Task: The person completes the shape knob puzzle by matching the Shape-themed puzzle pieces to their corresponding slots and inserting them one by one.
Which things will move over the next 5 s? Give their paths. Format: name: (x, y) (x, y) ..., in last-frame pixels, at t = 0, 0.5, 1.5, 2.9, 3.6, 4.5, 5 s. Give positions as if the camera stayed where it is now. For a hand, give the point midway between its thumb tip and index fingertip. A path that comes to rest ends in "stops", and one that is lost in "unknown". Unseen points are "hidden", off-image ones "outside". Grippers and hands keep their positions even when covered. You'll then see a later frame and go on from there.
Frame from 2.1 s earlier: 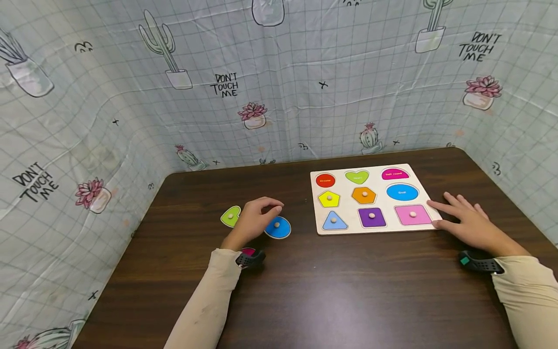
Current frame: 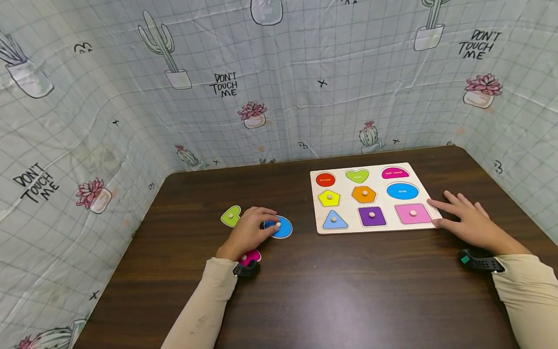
blue oval puzzle piece: (278, 227) (278, 224) (282, 215) (311, 204) (315, 204) (342, 200) (354, 196)
left hand: (281, 224) (283, 220) (286, 213) (313, 201) (317, 200) (344, 198) (355, 194)

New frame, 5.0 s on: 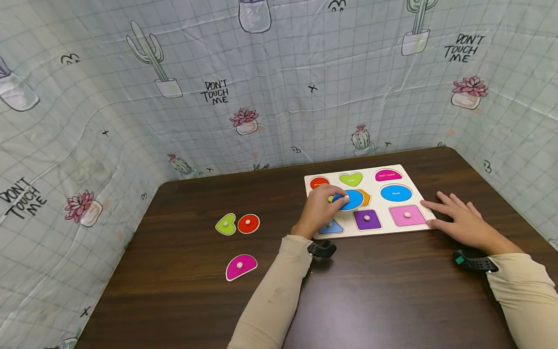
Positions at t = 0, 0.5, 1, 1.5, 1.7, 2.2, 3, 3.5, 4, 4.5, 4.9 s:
blue oval puzzle piece: (348, 200) (353, 199) (364, 195) (373, 197) (373, 195) (381, 194) (386, 192) (391, 192) (395, 192) stops
left hand: (349, 197) (354, 196) (364, 193) (372, 194) (373, 193) (381, 193) (386, 189) (391, 189) (394, 188) stops

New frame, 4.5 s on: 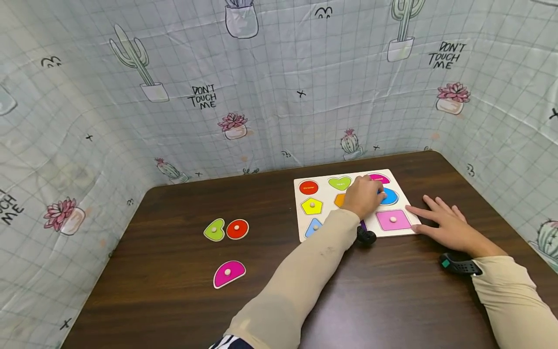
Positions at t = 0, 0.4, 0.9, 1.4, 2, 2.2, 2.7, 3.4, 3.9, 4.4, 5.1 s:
left hand: (384, 192) (384, 191) (383, 193) (382, 196) (383, 205) (375, 206) (357, 207) (340, 208) (327, 211) (310, 209) (279, 207)

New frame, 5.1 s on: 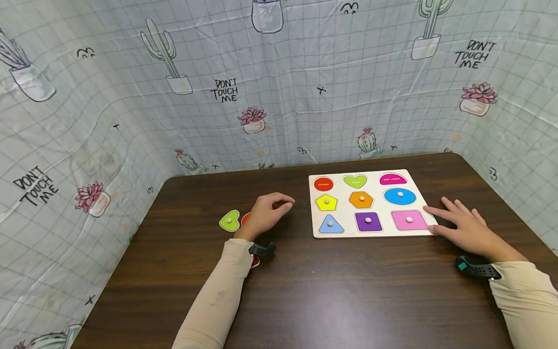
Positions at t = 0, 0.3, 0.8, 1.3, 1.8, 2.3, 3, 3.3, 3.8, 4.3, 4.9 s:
red circle puzzle piece: (248, 220) (248, 220) (248, 220) (248, 220) (253, 221) (255, 220) (255, 211) (257, 209) (267, 202) (278, 195) (294, 191)
left hand: (294, 202) (279, 203) (263, 208) (258, 213) (257, 216) (258, 216) (258, 209) (260, 206) (270, 200) (280, 193) (295, 189)

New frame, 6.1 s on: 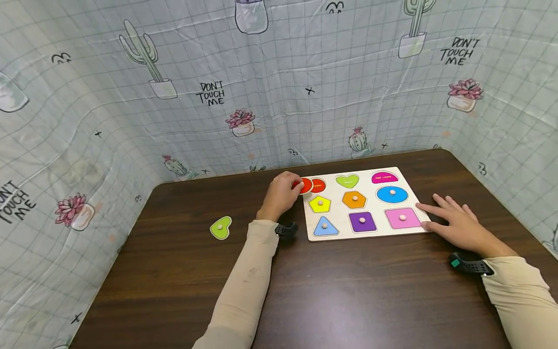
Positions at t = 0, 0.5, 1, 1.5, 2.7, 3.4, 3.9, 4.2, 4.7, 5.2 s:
red circle puzzle piece: (303, 185) (308, 183) (314, 183) stops
left hand: (304, 184) (309, 180) (315, 180) (319, 181) (318, 182) (317, 180) (311, 174) (296, 178) (281, 202) (272, 211)

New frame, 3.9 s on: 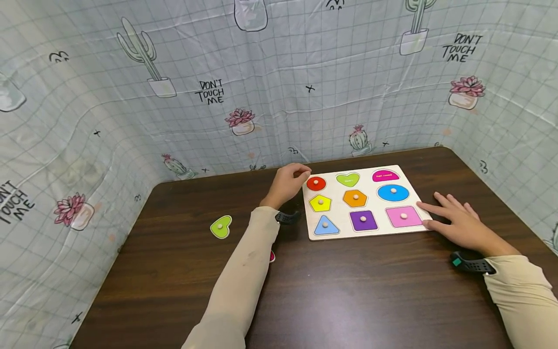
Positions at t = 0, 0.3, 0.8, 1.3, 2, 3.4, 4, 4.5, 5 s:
left hand: (311, 173) (296, 177) (281, 202) (273, 210) (263, 232) (252, 240) (225, 227) stops

